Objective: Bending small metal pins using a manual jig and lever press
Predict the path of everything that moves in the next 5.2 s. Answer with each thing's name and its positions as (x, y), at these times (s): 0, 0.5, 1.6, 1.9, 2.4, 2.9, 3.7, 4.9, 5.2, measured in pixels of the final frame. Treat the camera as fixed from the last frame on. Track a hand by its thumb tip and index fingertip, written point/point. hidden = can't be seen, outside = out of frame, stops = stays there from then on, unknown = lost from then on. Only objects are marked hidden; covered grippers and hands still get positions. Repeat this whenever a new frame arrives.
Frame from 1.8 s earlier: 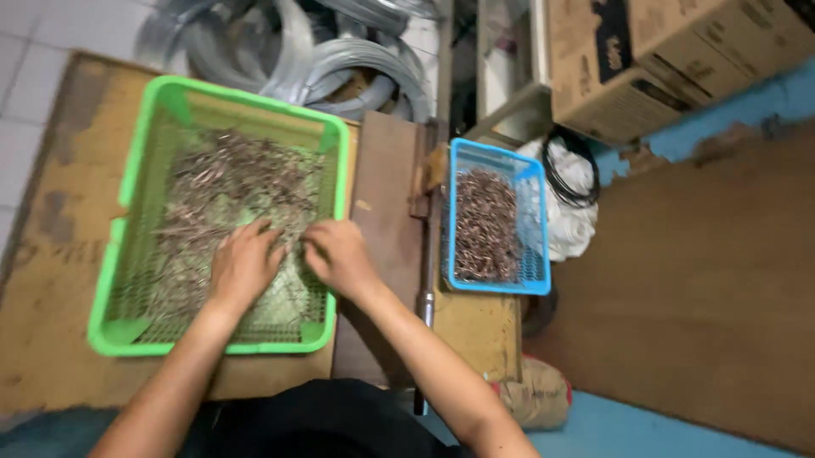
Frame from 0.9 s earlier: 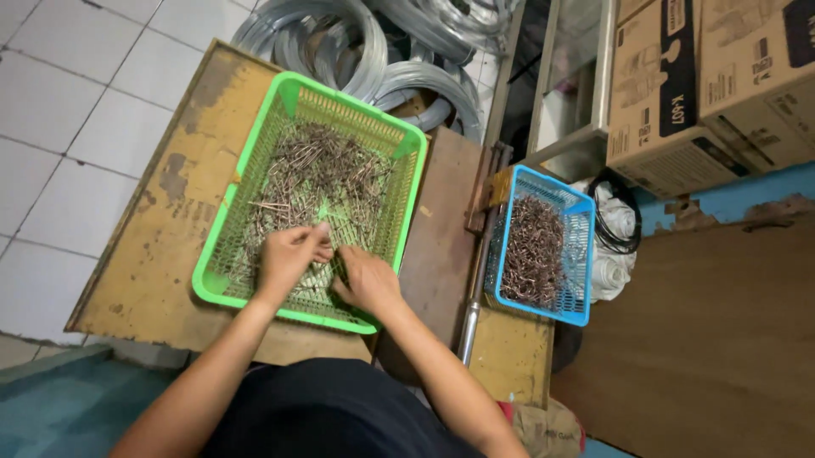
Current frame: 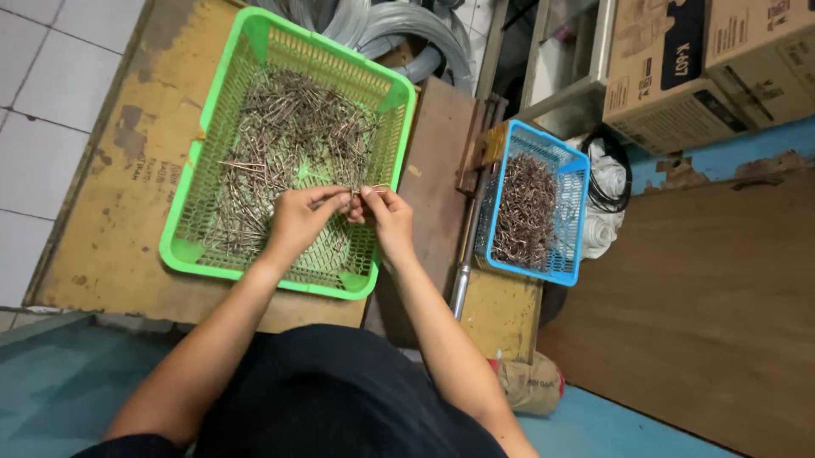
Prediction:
steel press lever: (469, 244) (469, 244) (514, 254) (500, 256) (489, 247) (480, 249) (470, 244) (472, 251) (494, 251)
copper-coloured metal pin: (357, 193) (387, 191) (460, 157) (473, 165) (485, 166) (487, 169) (487, 162) (481, 165) (478, 173)
left hand: (346, 197)/(348, 188) (368, 192)/(371, 184) (446, 155)/(448, 150) (462, 163)/(463, 160) (475, 165)/(476, 162) (477, 167)/(478, 164) (487, 157)/(484, 134) (473, 164)/(473, 162) (472, 171)/(474, 168)
right hand: (363, 188)/(360, 192) (404, 204)/(397, 202) (557, 258)/(505, 251) (543, 259)/(494, 256) (518, 255)/(477, 257) (483, 274)/(450, 282) (467, 272)/(441, 309) (498, 284)/(448, 295) (545, 282)/(474, 283)

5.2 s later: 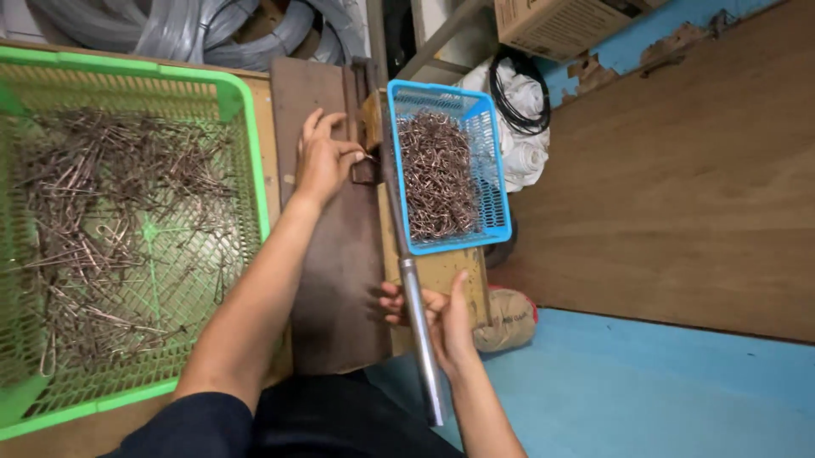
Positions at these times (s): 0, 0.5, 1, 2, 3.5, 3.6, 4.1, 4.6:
steel press lever: (405, 252) (386, 246) stops
copper-coloured metal pin: (369, 156) (354, 184) (367, 192) hidden hidden hidden hidden hidden
copper-coloured metal pin: hidden hidden hidden hidden hidden hidden (178, 285) (256, 273)
left hand: (362, 156)/(362, 152) (343, 186)/(343, 179) (357, 194)/(354, 187) (454, 136)/(451, 132) (96, 290)/(81, 262) (106, 293)/(101, 270) (154, 290)/(156, 270) (232, 311)/(230, 289)
right hand: (469, 269)/(394, 295) (425, 274)/(376, 299) (391, 222)/(402, 213) (480, 159)/(483, 157) (148, 291)/(165, 286) (164, 300)/(168, 290) (182, 290)/(183, 287) (262, 265)/(267, 265)

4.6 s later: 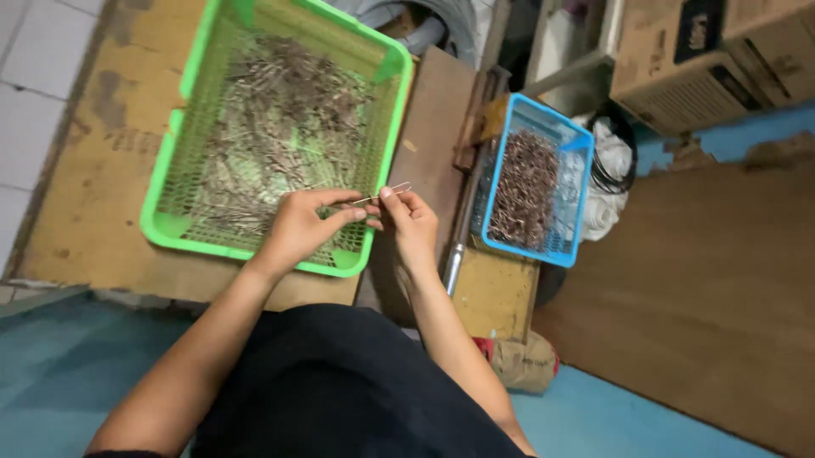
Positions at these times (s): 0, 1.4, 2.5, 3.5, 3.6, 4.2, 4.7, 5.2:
steel press lever: (463, 226) (463, 230) (485, 234) (476, 229) (473, 231) (477, 228) (470, 225) (471, 221)
copper-coloured metal pin: (379, 195) (468, 139) (475, 145) (487, 143) stops
left hand: (358, 213)/(362, 196) (449, 135)/(451, 134) (465, 140)/(465, 136) (475, 143)/(475, 139) (475, 143)/(475, 140) (479, 144)/(482, 138) stops
right hand: (384, 192)/(383, 196) (473, 237)/(458, 239) (517, 237)/(484, 240) (490, 235)/(474, 238) (484, 237)/(471, 239) (483, 245)/(454, 276) (469, 243)/(444, 279) (472, 243)/(453, 276)

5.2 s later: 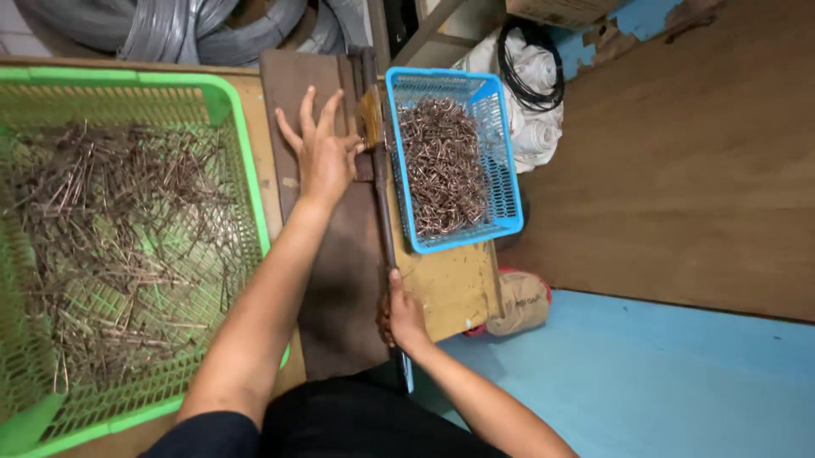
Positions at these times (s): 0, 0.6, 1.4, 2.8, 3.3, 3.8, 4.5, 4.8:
steel press lever: (388, 244) (388, 249) (421, 260) (386, 245) stops
copper-coloured metal pin: (369, 146) (368, 148) (369, 153) (416, 209) hidden hidden hidden hidden
left hand: (362, 148)/(363, 148) (357, 149)/(359, 143) (360, 156)/(359, 150) (403, 207)/(400, 198) (457, 173)/(456, 164) (423, 182)/(426, 180) (140, 318)/(111, 291) (149, 326)/(140, 317)
right hand: (398, 271)/(390, 316) (391, 275)/(379, 327) (474, 273)/(413, 324) (434, 211)/(440, 203) (474, 169)/(477, 172) (457, 185)/(460, 180) (170, 325)/(148, 282) (168, 320)/(171, 308)

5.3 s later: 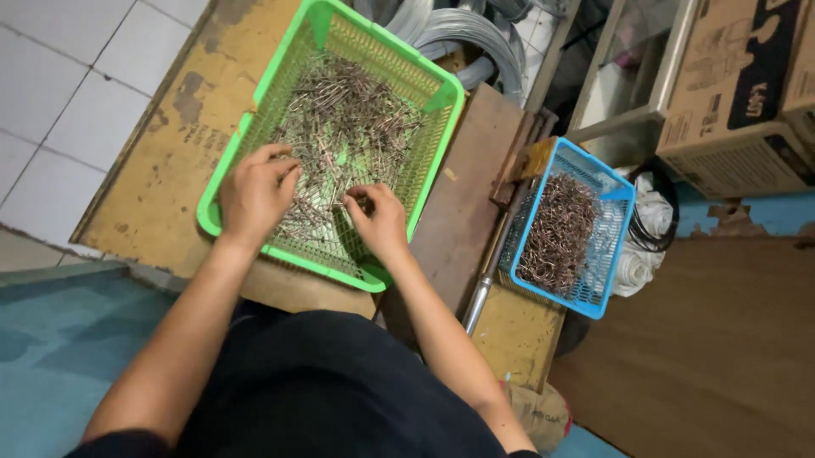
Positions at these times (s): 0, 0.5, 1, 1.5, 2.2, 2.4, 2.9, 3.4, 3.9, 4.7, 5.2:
steel press lever: (492, 258) (492, 258) (492, 258) (492, 258) (528, 273) (525, 271) (519, 270) (515, 261) (503, 265) (511, 258) (508, 254)
copper-coloured metal pin: hidden (388, 190) (453, 204) (492, 207) (503, 169) (502, 169) (510, 173) (525, 181) (523, 182) (534, 180) (533, 177)
left hand: (298, 174)/(300, 165) (384, 178)/(386, 167) (446, 201)/(452, 193) (476, 206)/(480, 200) (490, 166)/(493, 161) (489, 166)/(492, 160) (501, 171)/(503, 165) (512, 177)/(514, 174) (509, 177)/(511, 176) (522, 175)/(525, 173) (523, 172)/(526, 174)
right hand: (343, 200)/(349, 194) (404, 180)/(407, 175) (464, 208)/(466, 200) (508, 257)/(515, 253) (563, 277)/(525, 273) (562, 280)/(521, 274) (551, 277)/(515, 274) (535, 264)/(507, 268) (507, 271)/(495, 270) (515, 278)/(485, 313) (507, 278)/(479, 309)

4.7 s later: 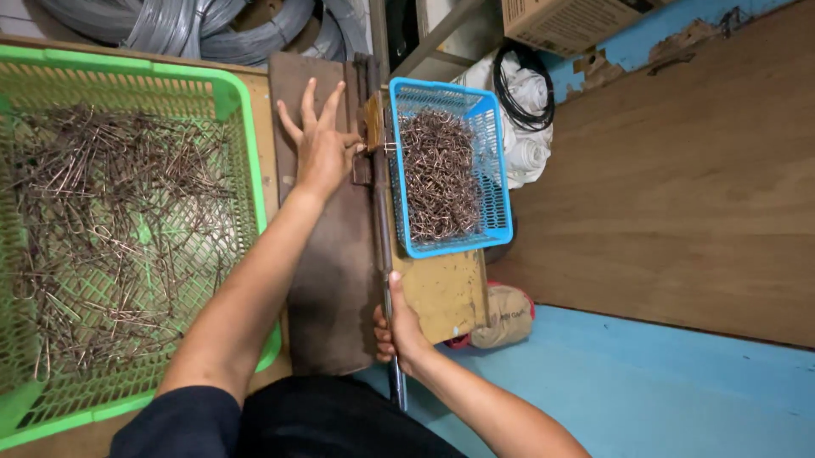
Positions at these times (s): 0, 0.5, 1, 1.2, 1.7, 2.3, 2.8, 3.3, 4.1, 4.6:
steel press lever: (386, 254) (383, 249) (380, 246) (381, 246) (380, 249) (416, 263) (425, 262) (384, 256) stops
copper-coloured metal pin: (377, 148) (373, 147) (368, 145) (366, 144) (365, 149) (370, 159) (369, 176) (357, 155) (395, 197) (417, 208)
left hand: (361, 148)/(363, 146) (360, 146)/(363, 147) (361, 147)/(362, 144) (361, 145)/(364, 143) (355, 152)/(360, 147) (359, 161)/(359, 154) (362, 176)/(361, 170) (344, 163)/(340, 157) (385, 199)/(383, 189) (406, 207)/(406, 201)
right hand: (400, 273)/(387, 323) (393, 273)/(381, 318) (388, 275)/(371, 320) (389, 275)/(372, 321) (387, 275)/(370, 324) (467, 284)/(395, 334) (486, 272)/(407, 334) (400, 282)/(370, 304) (409, 218)/(428, 204) (426, 210)/(435, 213)

